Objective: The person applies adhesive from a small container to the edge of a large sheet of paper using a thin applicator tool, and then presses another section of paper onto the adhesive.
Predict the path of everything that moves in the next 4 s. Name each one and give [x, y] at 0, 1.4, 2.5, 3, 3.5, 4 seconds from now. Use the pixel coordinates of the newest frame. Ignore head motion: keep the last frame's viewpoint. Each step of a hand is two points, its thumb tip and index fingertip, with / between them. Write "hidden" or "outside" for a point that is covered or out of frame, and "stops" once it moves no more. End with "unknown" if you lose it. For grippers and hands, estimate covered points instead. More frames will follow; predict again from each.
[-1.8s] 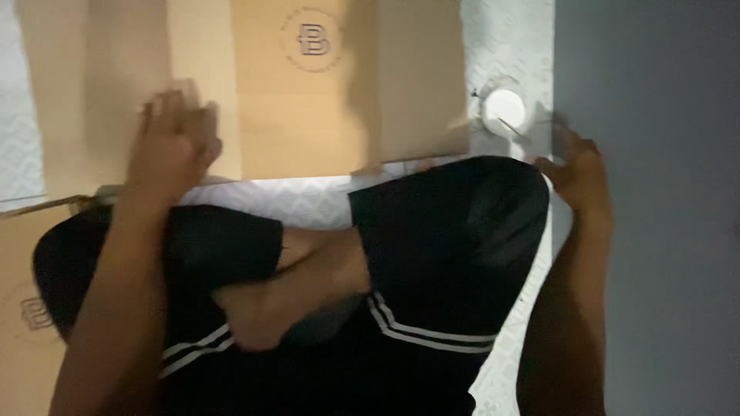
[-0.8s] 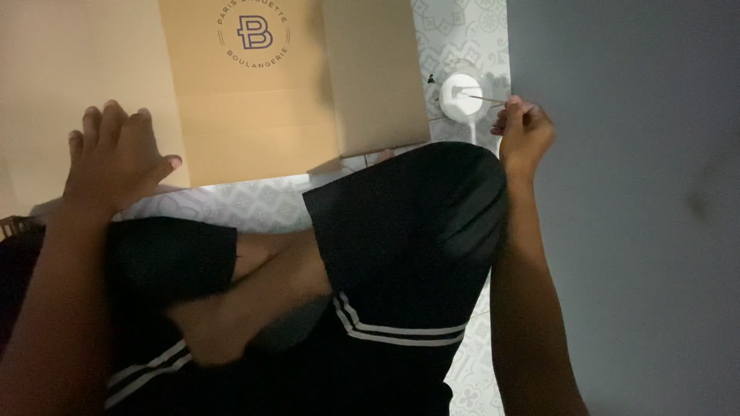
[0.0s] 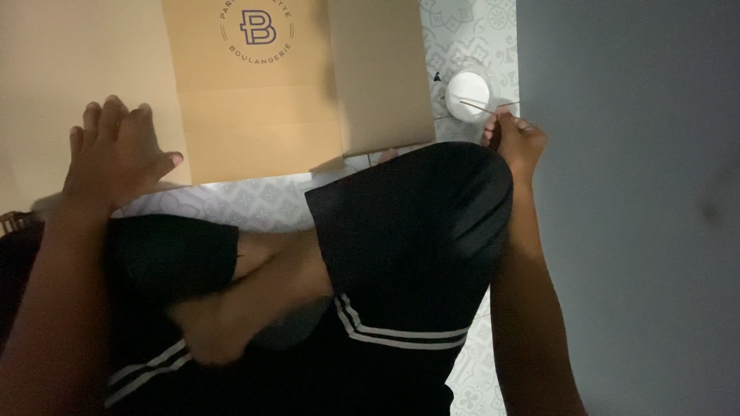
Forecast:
thin glue applicator stick: [483, 110] [485, 102] [490, 105] [502, 112] [505, 26] [215, 67]
left hand: [176, 166]/[146, 115] [175, 168]/[141, 115] [183, 165]/[150, 120] [179, 163]/[148, 118] [152, 169]/[137, 134] [176, 172]/[145, 122]
right hand: [499, 111]/[494, 117] [499, 102]/[493, 111] [504, 128]/[497, 119] [508, 128]/[505, 130] [499, 66]/[499, 63] [230, 63]/[229, 74]

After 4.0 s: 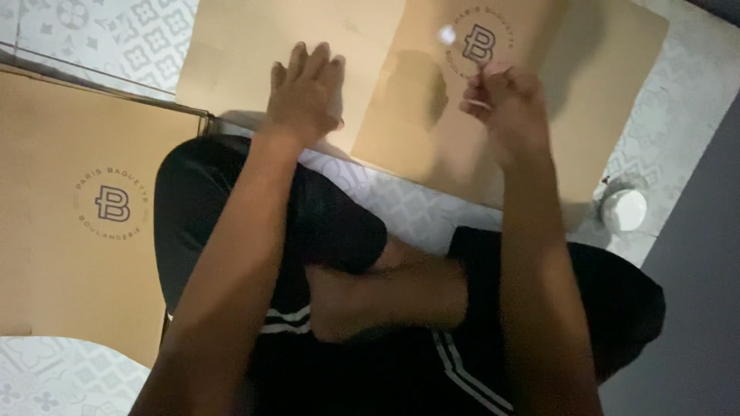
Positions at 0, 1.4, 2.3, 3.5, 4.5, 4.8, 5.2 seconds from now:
thin glue applicator stick: [461, 55] [416, 78] [417, 77] [419, 75] [414, 84] stops
left hand: [336, 121]/[338, 59] [339, 120]/[351, 74] [323, 100]/[351, 73] [320, 100]/[351, 73] [327, 102]/[351, 75] [330, 102]/[351, 75] [335, 103]/[351, 74]
right hand: [490, 66]/[478, 73] [439, 87]/[433, 85] [441, 83]/[434, 83] [441, 82]/[438, 83] [439, 85]/[433, 87] stops

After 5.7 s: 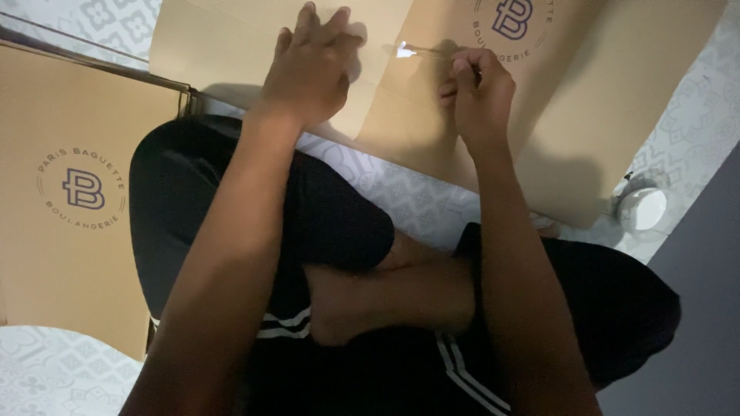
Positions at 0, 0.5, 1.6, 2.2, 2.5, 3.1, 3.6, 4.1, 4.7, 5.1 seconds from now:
thin glue applicator stick: [432, 58] [431, 60] [435, 58] [433, 60] [434, 56] [432, 60] [433, 61] [431, 66] [430, 66] [426, 74]
right hand: [464, 61]/[454, 66] [462, 62]/[452, 72] [466, 54]/[456, 72] [465, 60]/[454, 72] [467, 58]/[454, 68] [464, 59]/[454, 75] [466, 61]/[454, 74] [464, 67]/[451, 80] stops

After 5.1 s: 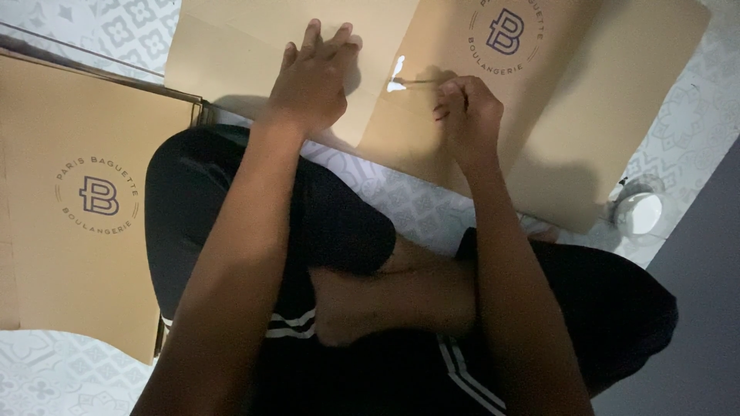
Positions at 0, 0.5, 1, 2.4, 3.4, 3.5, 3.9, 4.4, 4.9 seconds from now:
thin glue applicator stick: [422, 87] [422, 89] [420, 92] [409, 109] [405, 115] [406, 113] [404, 116] stops
right hand: [453, 83]/[442, 94] [452, 87]/[441, 100] [451, 90]/[437, 98] [437, 102]/[428, 111] [429, 107]/[423, 119] [430, 105]/[425, 115] [430, 112]/[424, 116] [429, 115]/[421, 120] [429, 118]/[419, 121]

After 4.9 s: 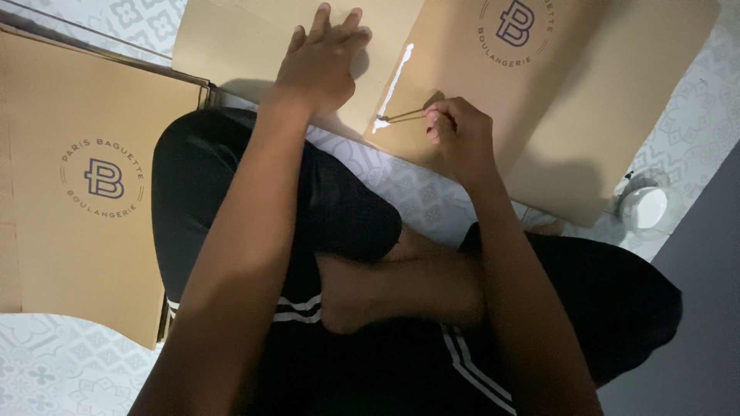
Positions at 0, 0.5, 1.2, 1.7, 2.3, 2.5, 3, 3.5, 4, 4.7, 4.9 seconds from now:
thin glue applicator stick: [409, 118] [409, 117] [402, 125] [405, 122] [413, 112] [410, 113] [423, 101] [439, 82] [449, 65] [450, 59] [449, 58]
left hand: [332, 71]/[367, 34] [335, 71]/[366, 36] [332, 71]/[367, 35] [327, 68]/[367, 35] [329, 72]/[366, 39] [330, 73]/[367, 38] [334, 76]/[371, 40] [335, 76]/[373, 41] [342, 81]/[371, 47] stops
right hand: [436, 114]/[425, 117] [435, 111]/[427, 118] [427, 117]/[418, 122] [431, 114]/[422, 119] [438, 110]/[428, 114] [436, 110]/[428, 116] [451, 93]/[441, 107] [468, 80]/[456, 92] [476, 59]/[468, 71] [480, 56]/[469, 65] [479, 57]/[469, 64]

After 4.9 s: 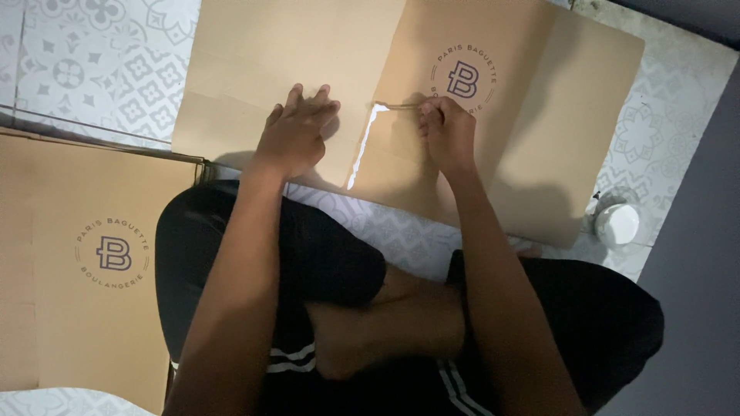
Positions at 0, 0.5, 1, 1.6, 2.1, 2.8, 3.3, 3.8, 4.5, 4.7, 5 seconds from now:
thin glue applicator stick: [405, 107] [406, 107] [411, 100] [416, 89] [413, 94] [413, 89] [414, 86] [417, 85] [429, 80] [427, 95] [420, 129]
folded brown paper sheet with logo: [390, 68] [390, 68] [390, 68] [390, 68] [390, 68] [390, 68] [390, 68] [390, 68] [392, 70] [391, 80] [388, 96]
right hand: [430, 104]/[423, 111] [431, 105]/[425, 110] [435, 100]/[425, 106] [440, 89]/[431, 97] [434, 90]/[428, 93] [436, 88]/[428, 90] [438, 85]/[432, 88] [442, 83]/[434, 85] [451, 82]/[440, 88] [451, 95]/[440, 105] [436, 129]/[428, 137]

